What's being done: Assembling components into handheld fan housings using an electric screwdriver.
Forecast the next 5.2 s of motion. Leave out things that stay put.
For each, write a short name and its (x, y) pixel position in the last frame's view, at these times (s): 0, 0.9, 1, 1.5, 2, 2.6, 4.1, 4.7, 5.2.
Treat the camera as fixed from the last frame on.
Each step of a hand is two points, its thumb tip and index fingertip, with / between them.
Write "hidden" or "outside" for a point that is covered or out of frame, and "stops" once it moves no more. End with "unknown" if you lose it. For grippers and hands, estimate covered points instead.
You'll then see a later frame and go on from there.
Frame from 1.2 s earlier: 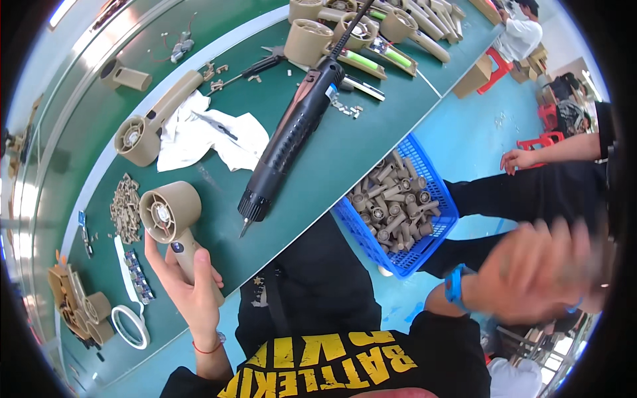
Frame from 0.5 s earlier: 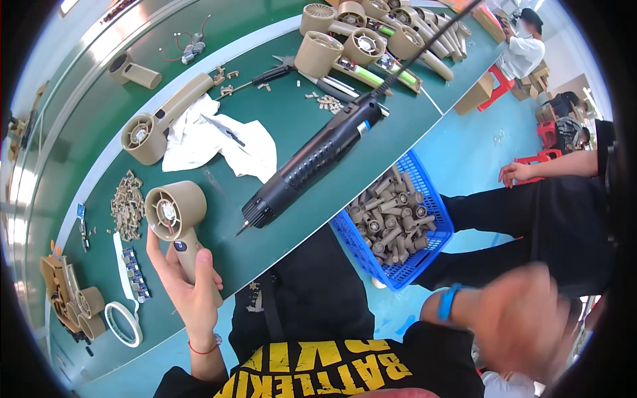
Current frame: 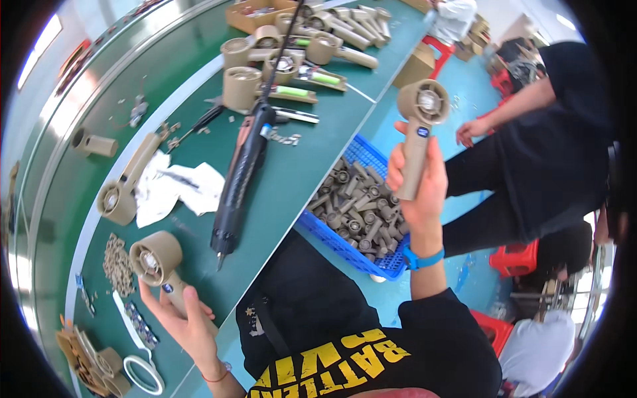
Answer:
beige handheld fan: (419, 134) (428, 116) (429, 115) (440, 118) (409, 157) (339, 225) (436, 170) (481, 143) (491, 112)
left hand: (185, 287)/(143, 271) (177, 282)/(138, 269) (179, 283)/(140, 268) (180, 284)/(140, 267) (182, 281)/(144, 263) (198, 285)/(152, 262) (191, 286)/(149, 268) (183, 284)/(144, 268) (197, 289)/(150, 266)
right hand: (439, 134)/(397, 123) (435, 121)/(406, 107) (436, 121)/(408, 106) (448, 120)/(420, 106) (410, 163)/(392, 155) (336, 228)/(323, 227) (424, 172)/(416, 169) (489, 149)/(464, 135) (473, 165)/(446, 144)

